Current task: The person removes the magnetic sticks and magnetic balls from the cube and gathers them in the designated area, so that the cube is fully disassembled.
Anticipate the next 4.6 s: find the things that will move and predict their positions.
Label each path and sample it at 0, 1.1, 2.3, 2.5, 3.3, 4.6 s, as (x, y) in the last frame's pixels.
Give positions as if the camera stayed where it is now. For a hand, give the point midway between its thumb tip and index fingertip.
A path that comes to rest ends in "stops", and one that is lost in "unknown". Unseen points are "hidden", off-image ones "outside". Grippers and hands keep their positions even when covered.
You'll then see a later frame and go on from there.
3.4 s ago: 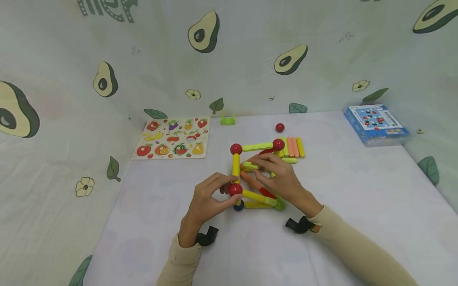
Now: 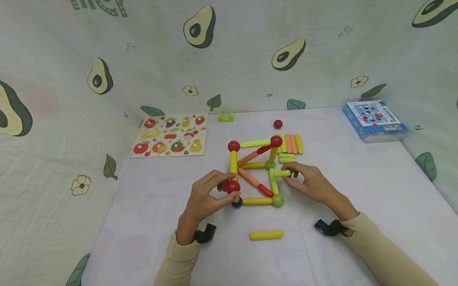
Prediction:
short light green magnetic stick: (282, 173) (287, 165) stops
long yellow magnetic stick: (266, 235) (266, 235) (266, 235) (268, 248) (269, 228) (300, 154)
right hand: (286, 179) (289, 173) (274, 242) (273, 247) (275, 231) (308, 158)

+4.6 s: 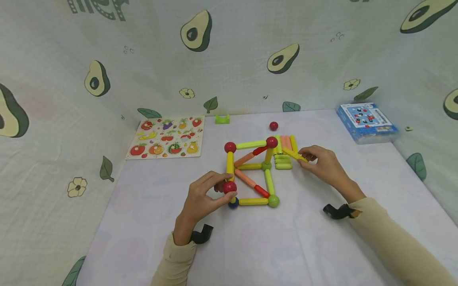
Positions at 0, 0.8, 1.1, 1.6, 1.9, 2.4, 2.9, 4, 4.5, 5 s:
long yellow magnetic stick: (295, 155) (302, 143) stops
right hand: (303, 159) (308, 144) (306, 144) (303, 143) (296, 141) (270, 143) (268, 144) (269, 145) stops

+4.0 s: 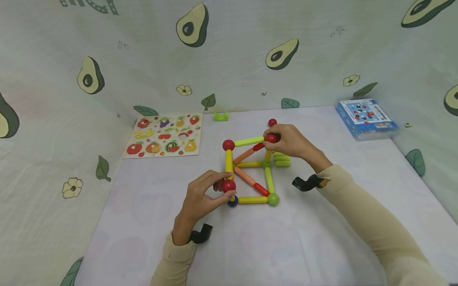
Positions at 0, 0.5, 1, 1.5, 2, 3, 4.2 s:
red magnetic ball: (271, 137) (272, 138) (272, 140) (271, 140) (274, 139) (291, 119) (281, 122)
right hand: (268, 143) (269, 144) (269, 146) (267, 146) (270, 147) (292, 120) (284, 121)

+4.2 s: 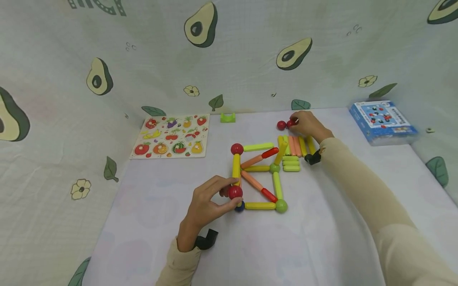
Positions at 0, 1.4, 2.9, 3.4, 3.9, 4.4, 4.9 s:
long yellow magnetic stick: (281, 153) (288, 151) (314, 147) stops
long light green magnetic stick: (259, 147) (259, 147) (259, 147) (259, 147) (256, 148) (257, 145) (267, 133)
right hand: (294, 123) (290, 154) (316, 147) (271, 144) (248, 150) (249, 148) (259, 134)

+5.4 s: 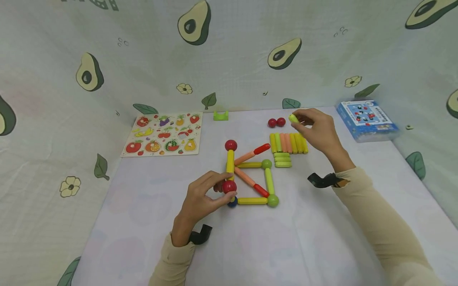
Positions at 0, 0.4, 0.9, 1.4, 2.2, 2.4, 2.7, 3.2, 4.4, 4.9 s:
long light green magnetic stick: (297, 121) (312, 139) (309, 142) stops
short red magnetic stick: (262, 149) (262, 149) (262, 149) (262, 149) (261, 150) (261, 150) (268, 142) (284, 157) (283, 169) (283, 169)
right hand: (296, 119) (315, 131) (313, 135) (301, 131) (255, 155) (255, 155) (264, 145) (285, 160) (274, 162) (248, 157)

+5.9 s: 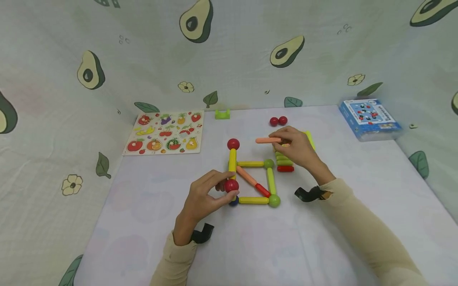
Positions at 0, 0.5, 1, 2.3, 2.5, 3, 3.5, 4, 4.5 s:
long peach magnetic stick: (268, 140) (306, 129) (323, 134) (315, 142) stops
right hand: (274, 142) (311, 131) (328, 135) (274, 141) (253, 143) (234, 146) (236, 146) (234, 148) (234, 150)

